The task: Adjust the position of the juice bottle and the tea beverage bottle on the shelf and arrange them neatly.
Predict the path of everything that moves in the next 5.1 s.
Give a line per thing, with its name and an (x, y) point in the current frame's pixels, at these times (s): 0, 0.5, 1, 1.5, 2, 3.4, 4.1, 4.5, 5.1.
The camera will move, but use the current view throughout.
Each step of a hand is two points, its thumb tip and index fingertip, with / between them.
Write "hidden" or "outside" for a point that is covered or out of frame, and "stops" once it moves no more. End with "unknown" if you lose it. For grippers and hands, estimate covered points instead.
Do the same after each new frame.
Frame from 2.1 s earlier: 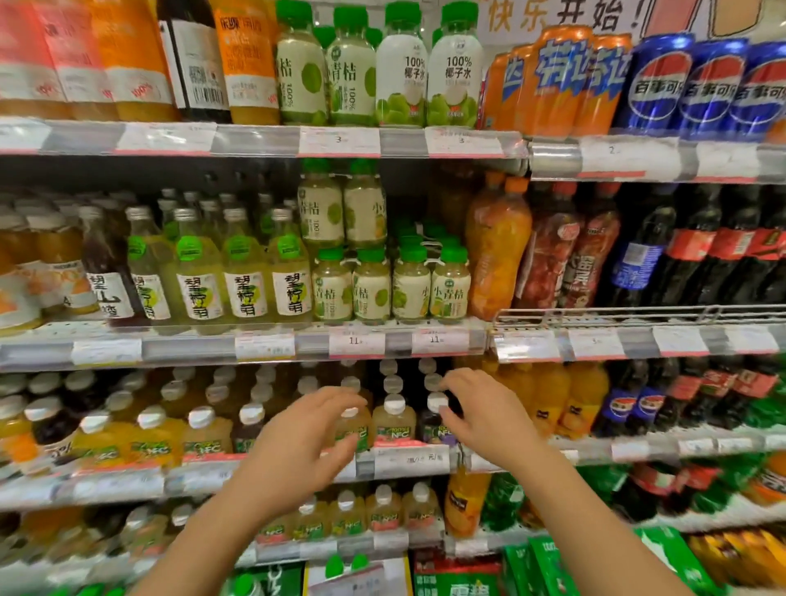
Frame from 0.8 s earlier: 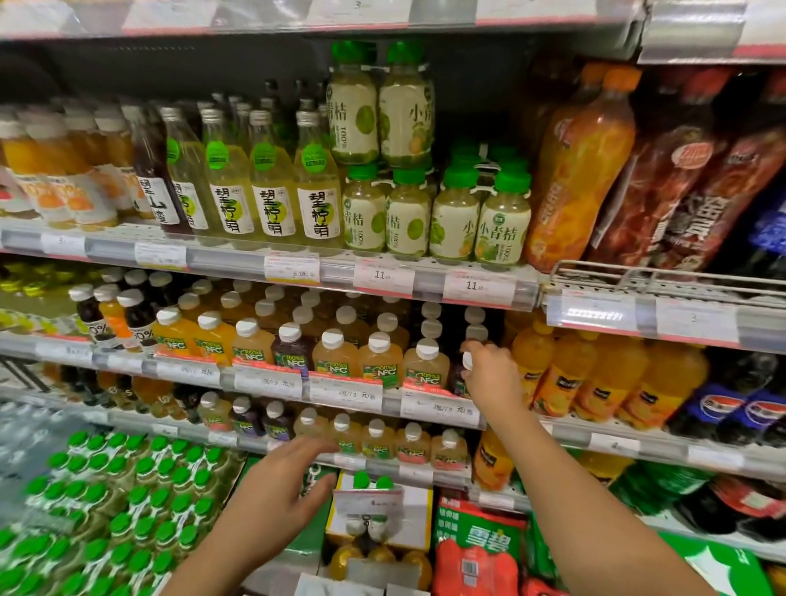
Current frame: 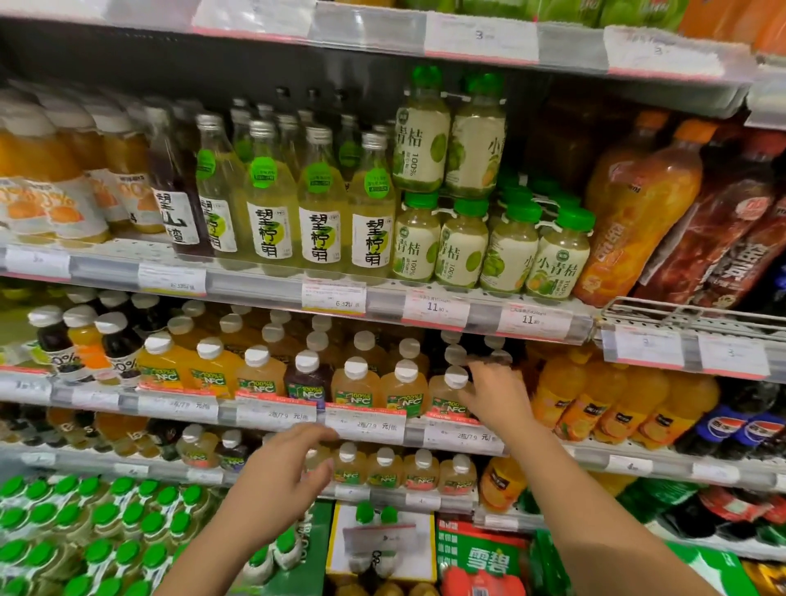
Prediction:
peach NFC juice bottle: (451, 393) (447, 403) (439, 425) (361, 403) (304, 371) (305, 379) stops
purple grape NFC juice bottle: (307, 379) (311, 376) (314, 380) (272, 417) (205, 461) (424, 440) (455, 394) stops
left hand: (334, 459)/(341, 434) (311, 393)/(311, 362) (317, 379)/(311, 355) (267, 408)/(253, 386) (201, 454)/(185, 427) (413, 409)/(410, 382) (382, 365)/(400, 313) (383, 366)/(402, 312) (396, 403)/(397, 376)
right hand: (461, 386)/(470, 372) (458, 409)/(459, 383) (440, 418)/(445, 395) (359, 396)/(360, 372) (295, 356)/(308, 338) (409, 464)/(420, 426) (450, 402)/(464, 362) (454, 404)/(463, 375) (458, 385)/(464, 362)

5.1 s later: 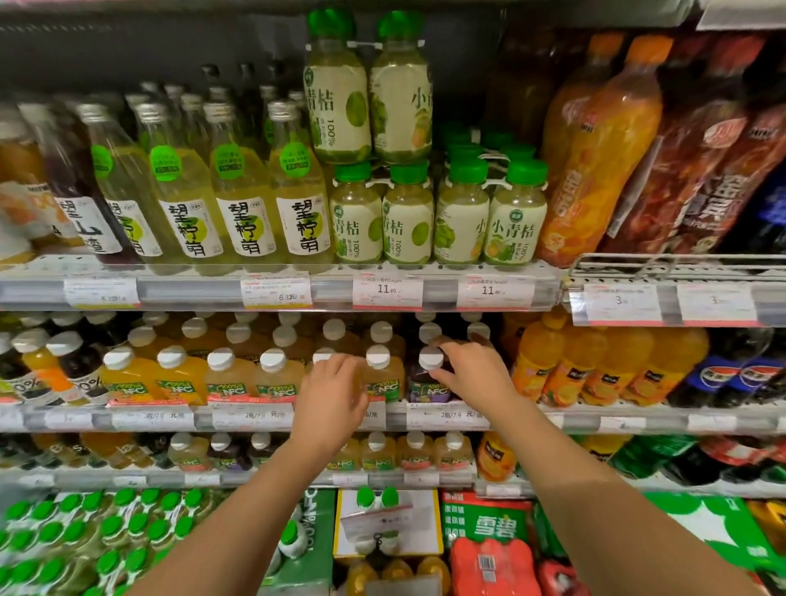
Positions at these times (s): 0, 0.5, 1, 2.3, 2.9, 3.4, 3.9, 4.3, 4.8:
peach NFC juice bottle: (415, 452) (415, 452) (415, 452) (415, 452) (412, 453) (410, 458) (386, 468) (315, 471) (252, 453)
purple grape NFC juice bottle: (262, 450) (262, 450) (262, 450) (262, 450) (262, 450) (271, 452) (264, 456) (235, 482) (202, 509)
left hand: (365, 392)/(364, 363) (385, 359)/(370, 354) (383, 362)/(370, 352) (308, 541)/(302, 525) (261, 483)/(260, 452) (265, 463)/(249, 447) (257, 462)/(248, 455) (233, 491)/(221, 475) (207, 518)/(195, 501)
right hand: (430, 365)/(437, 340) (430, 362)/(435, 343) (430, 364)/(433, 340) (414, 493)/(413, 473) (409, 464)/(421, 449) (419, 466)/(417, 444) (387, 478)/(387, 456) (319, 481)/(318, 458) (254, 454)/(266, 439)

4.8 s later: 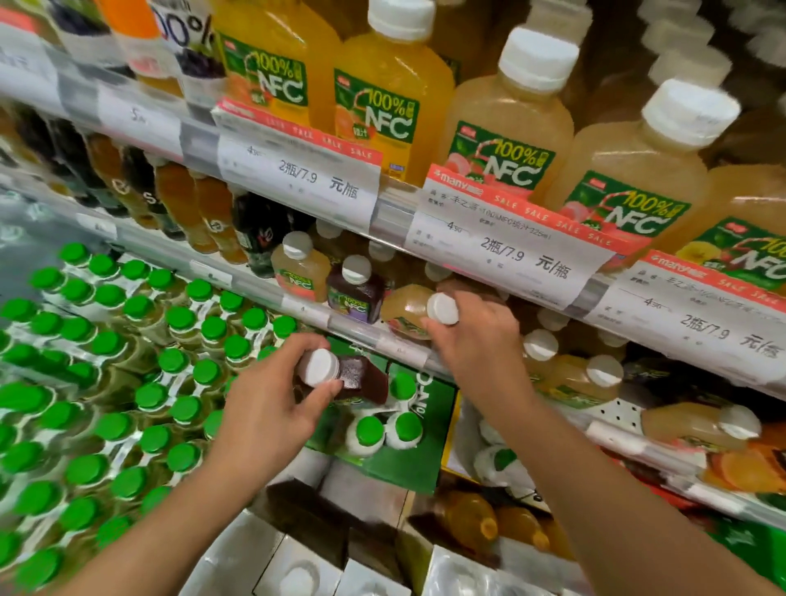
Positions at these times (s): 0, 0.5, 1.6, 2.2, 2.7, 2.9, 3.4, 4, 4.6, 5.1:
purple grape NFC juice bottle: (346, 375) (338, 391) (697, 427) (657, 403) stops
peach NFC juice bottle: (698, 425) (698, 425) (698, 425) (698, 425) (698, 425) (698, 425) (714, 441) (686, 493) (546, 425) (410, 344)
purple grape NFC juice bottle: (355, 289) (355, 289) (355, 289) (355, 289) (355, 289) (355, 289) (355, 289) (355, 289) (361, 290) (282, 357)
left hand: (341, 385)/(327, 351) (336, 398)/(327, 363) (560, 426)/(564, 380) (543, 427)/(550, 369) (546, 425)/(550, 377) (545, 424)/(548, 379) (541, 425)/(540, 386) (467, 327)/(452, 318) (366, 287)/(337, 286) (291, 366)/(274, 333)
right hand: (423, 315)/(441, 297) (415, 308)/(420, 303) (671, 438)/(713, 393) (652, 402)/(675, 367) (650, 416)/(660, 379) (687, 421)/(703, 383) (740, 466)/(753, 436) (713, 505)/(736, 491) (570, 416)/(580, 406) (410, 335)/(426, 318)

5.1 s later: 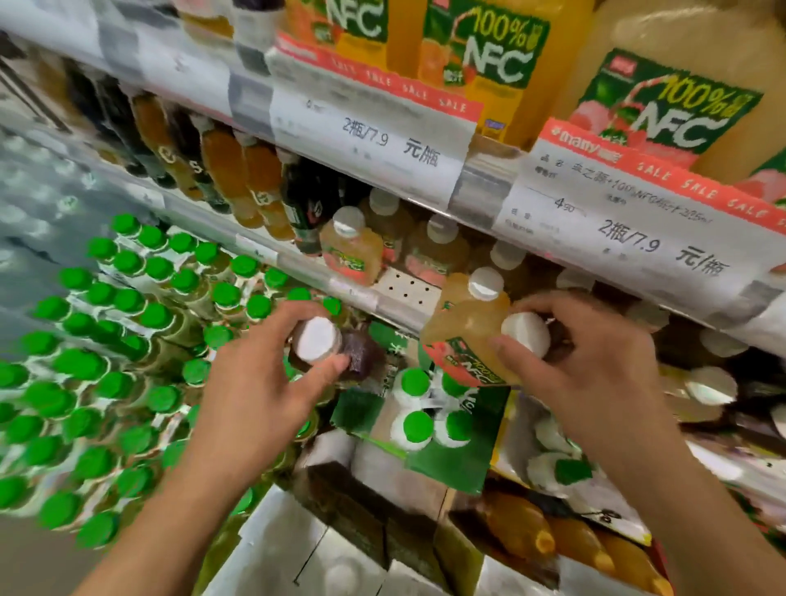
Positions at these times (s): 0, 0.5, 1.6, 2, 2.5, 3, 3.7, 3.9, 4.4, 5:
peach NFC juice bottle: (481, 342) (411, 271) stops
purple grape NFC juice bottle: (338, 350) (305, 385) (436, 367) (540, 395) (580, 421) (730, 450) outside outside outside outside
left hand: (347, 360)/(329, 322) (322, 400)/(307, 359) (447, 348)/(433, 305) (362, 268)/(336, 231) (368, 270)/(339, 235) (596, 481)/(644, 418) (751, 477)/outside (754, 482)/outside (764, 496)/outside (753, 514)/outside
right hand: (494, 336)/(507, 314) (398, 254)/(419, 255) (408, 394)/(430, 339) (509, 428)/(533, 364) (546, 452)/(572, 393) (691, 463)/(743, 423) outside outside outside outside

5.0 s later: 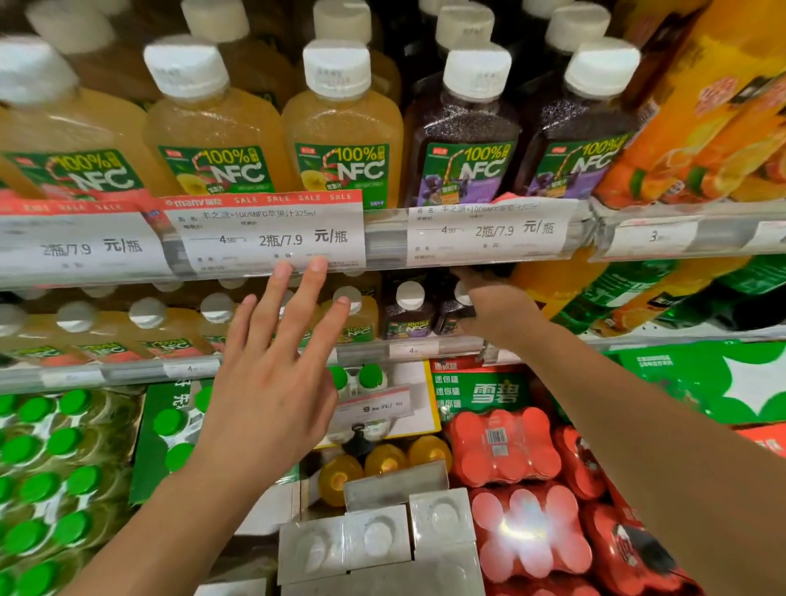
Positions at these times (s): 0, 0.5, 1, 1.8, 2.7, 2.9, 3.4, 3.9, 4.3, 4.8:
left hand: (318, 381)/(334, 306) (312, 443)/(320, 377) outside/(107, 549) unknown
right hand: (458, 322)/(462, 291) (442, 462)/(436, 392) outside unknown

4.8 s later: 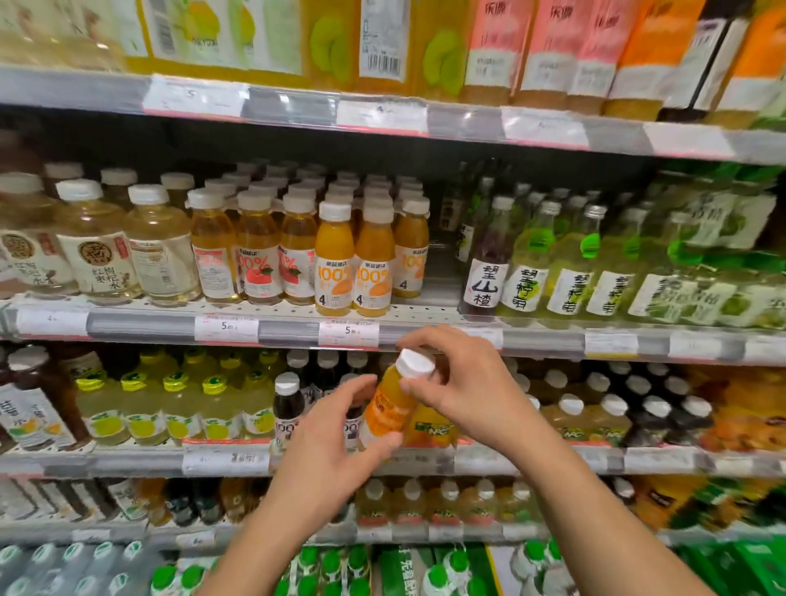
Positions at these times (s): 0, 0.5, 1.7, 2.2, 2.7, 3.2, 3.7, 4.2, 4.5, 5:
orange juice bottle with orange and white label: (394, 399) (531, 332) (605, 121) (609, 119) (731, 35) outside (711, 43) (701, 44) (702, 47) (694, 46)
dark juice bottle with white label: (705, 61) (705, 61) (705, 61) (727, 29) outside outside outside outside outside outside
left hand: (399, 436)/(377, 372) (568, 341)/(552, 287) (658, 84)/(633, 56) (672, 86)/(644, 44) outside outside outside (772, 6)/outside outside outside
right hand: (403, 384)/(397, 347) (548, 280)/(558, 235) outside outside outside outside outside outside outside outside

